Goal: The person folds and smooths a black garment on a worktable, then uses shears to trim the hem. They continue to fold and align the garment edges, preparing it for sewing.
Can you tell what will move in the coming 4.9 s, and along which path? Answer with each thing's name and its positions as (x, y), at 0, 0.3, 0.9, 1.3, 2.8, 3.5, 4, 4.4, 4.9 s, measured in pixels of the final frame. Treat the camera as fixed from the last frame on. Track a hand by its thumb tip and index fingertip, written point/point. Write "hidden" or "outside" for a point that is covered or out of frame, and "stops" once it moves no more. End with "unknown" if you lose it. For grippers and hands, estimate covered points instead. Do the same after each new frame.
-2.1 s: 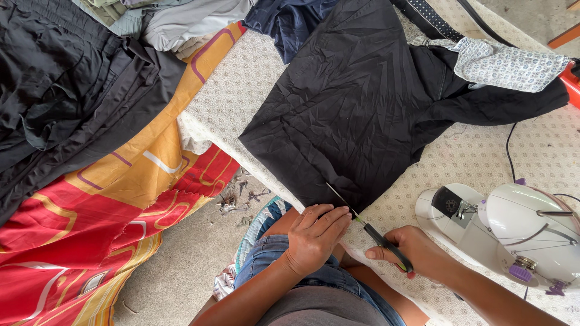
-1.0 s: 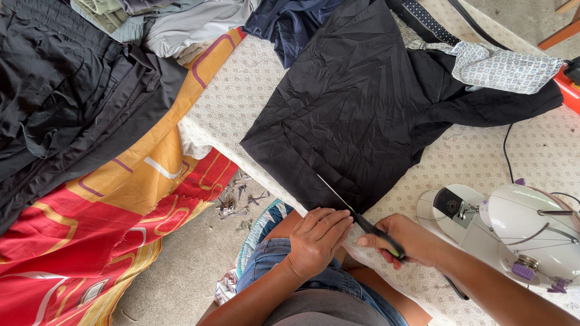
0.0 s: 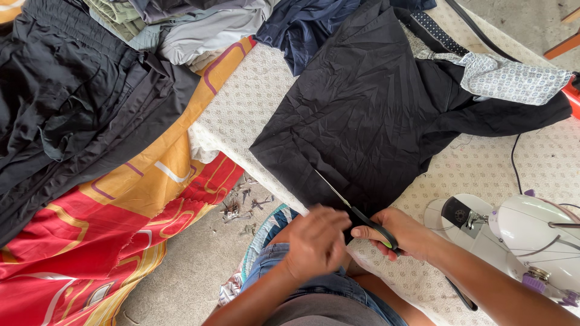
black and green handled shears: (358, 214) (357, 213) (346, 202) (344, 199) (325, 180) (322, 184) (321, 177) (311, 167) (309, 162)
left hand: (339, 226)/(344, 214) (312, 177)/(289, 146) (313, 175)/(288, 148) (311, 175)/(288, 147) (311, 176)/(287, 147) (285, 149)/(287, 134) (285, 148)/(286, 146) (282, 143)/(284, 145) (282, 140)/(284, 143)
right hand: (353, 231)/(375, 243) (352, 229)/(375, 242) (340, 221)/(364, 233) (338, 218)/(362, 232) (319, 203)/(347, 213) (317, 212)/(344, 217) (317, 206)/(346, 209) (307, 200)/(341, 201) (305, 196)/(336, 199)

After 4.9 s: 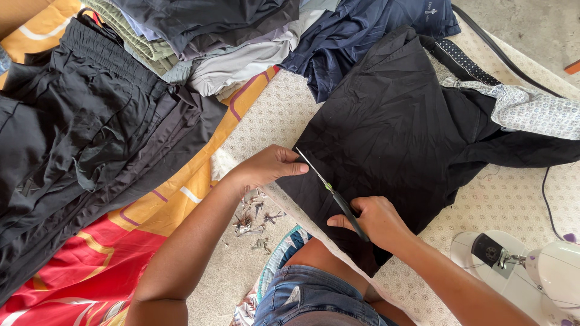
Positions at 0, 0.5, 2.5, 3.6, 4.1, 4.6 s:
black and green handled shears: (336, 197) (331, 193) outside stops
black shorts with patterned pocket lining: (410, 139) (410, 141) (407, 156) (414, 140) (425, 146) (436, 146)
left hand: (306, 168)/(308, 170) (307, 169)/(308, 172) (321, 276)/(332, 265) (377, 240)/(366, 235) (404, 247)/(401, 249) (420, 268)/(408, 262)
right hand: (330, 226)/(361, 230) (324, 221)/(358, 223) outside (397, 261)/(398, 259) (400, 257)/(407, 250) (414, 275)/(420, 265)

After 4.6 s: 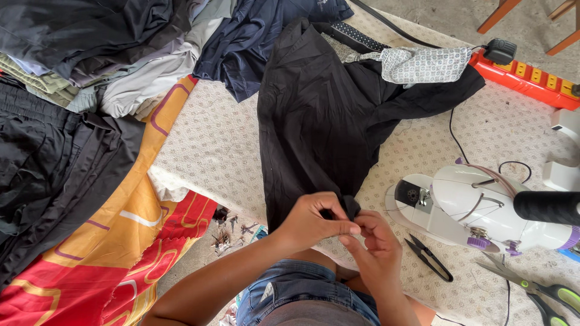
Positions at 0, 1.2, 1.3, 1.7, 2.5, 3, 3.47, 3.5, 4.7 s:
black shorts with patterned pocket lining: (337, 113) (354, 145) (353, 146) (344, 142) (345, 128) (275, 63) (258, 69) (259, 66) (281, 108)
left hand: (351, 227)/(340, 225) (336, 217)/(333, 207) (336, 213)/(336, 203) (289, 201)/(300, 184) (287, 138)/(293, 130) (225, 63)/(229, 46) (299, 107)/(306, 93) (312, 110)/(317, 99) (355, 202)/(361, 190)
right hand: (347, 235)/(352, 224) (375, 239)/(378, 222) (363, 234)/(367, 207) (353, 192)/(356, 191) (361, 158)/(363, 157) (287, 86)/(291, 87) (327, 154)/(322, 150) (332, 165)/(328, 160) (363, 223)/(366, 210)

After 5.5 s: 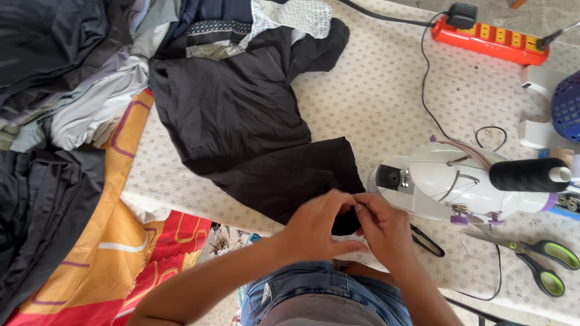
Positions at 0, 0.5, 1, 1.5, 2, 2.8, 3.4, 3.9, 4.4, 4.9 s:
black shorts with patterned pocket lining: (252, 113) (250, 116) (279, 95) (278, 98) (276, 95) (277, 102) (273, 98) (268, 101) (268, 101) (264, 94)
left hand: (357, 230)/(352, 201) (278, 201)/(262, 168) (264, 98)/(260, 89) (433, 155)/(419, 138) (433, 159)/(427, 139) (285, 182)/(270, 131) (253, 174)/(255, 155) (303, 207)/(307, 198) (309, 183)/(301, 184) (297, 151)/(295, 141)
right hand: (359, 207)/(353, 196) (347, 218)/(345, 213) (337, 232)/(330, 220) (327, 220)/(320, 203) (326, 220)/(317, 203) (321, 220)/(304, 201) (311, 163)/(322, 153) (317, 186)/(319, 181) (312, 160)/(315, 158) (304, 144)/(307, 136)

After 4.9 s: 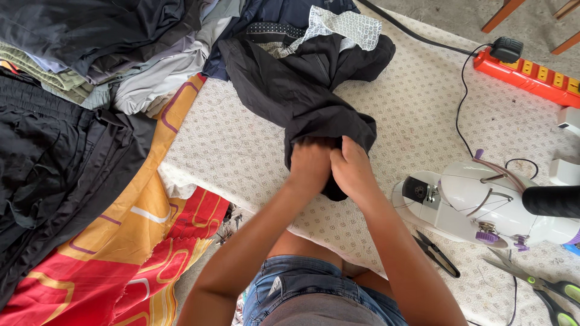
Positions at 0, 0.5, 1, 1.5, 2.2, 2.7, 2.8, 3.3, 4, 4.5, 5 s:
black shorts with patterned pocket lining: (308, 95) (317, 99) (314, 109) (309, 112) (309, 114) (314, 113) (315, 113) (315, 114) stops
left hand: (328, 153)/(328, 144) (314, 140)/(314, 120) (308, 192)/(316, 183) (339, 173)/(339, 158) (316, 214)/(318, 195) (328, 222)/(337, 202) (331, 237)/(338, 206) (330, 235)/(330, 211) (306, 213)/(305, 197) (321, 211)/(317, 192) (316, 208)/(316, 199)
right hand: (337, 147)/(341, 141) (334, 170)/(346, 149) (334, 226)/(333, 206) (333, 245)/(326, 227) (340, 210)/(343, 207) (342, 198)/(346, 195) (348, 197)/(353, 197) (338, 213)/(334, 202) (335, 216)/(341, 202) (338, 207)/(345, 202) (334, 206)/(339, 203)

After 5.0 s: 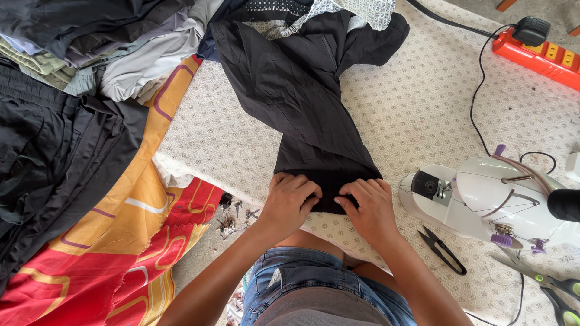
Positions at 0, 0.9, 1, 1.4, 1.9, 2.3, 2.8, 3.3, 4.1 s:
left hand: (318, 200)/(318, 191) (309, 222)/(314, 218) (305, 226)/(314, 224) (307, 232)/(318, 225) (308, 237)/(322, 219) (320, 230)/(312, 223) (319, 224)/(318, 188) (319, 229)/(320, 199) (314, 222)/(322, 207)
right hand: (337, 198)/(342, 194) (360, 224)/(363, 219) (358, 230)/(360, 224) (326, 238)/(326, 212) (325, 241)/(330, 212) (334, 227)/(337, 197) (338, 202)/(326, 190) (326, 188)/(327, 180) (343, 226)/(326, 212)

